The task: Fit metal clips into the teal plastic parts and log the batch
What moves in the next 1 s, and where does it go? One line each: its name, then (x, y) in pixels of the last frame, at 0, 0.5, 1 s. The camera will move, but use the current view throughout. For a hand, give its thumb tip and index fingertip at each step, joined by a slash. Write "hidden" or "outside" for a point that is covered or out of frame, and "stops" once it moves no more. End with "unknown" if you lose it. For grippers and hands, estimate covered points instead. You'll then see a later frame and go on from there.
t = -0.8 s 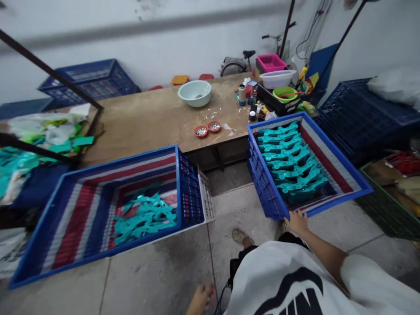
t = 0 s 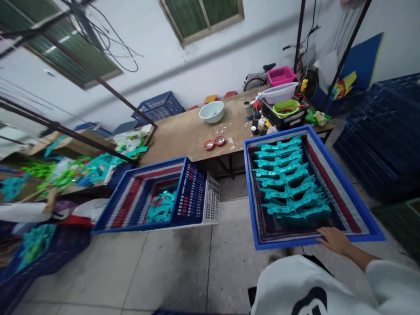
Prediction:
blue crate of stacked teal parts: (299, 186) (297, 188) (308, 216)
right hand: (317, 239)/(313, 234) (306, 240)/(306, 236) (334, 300)/(323, 290)

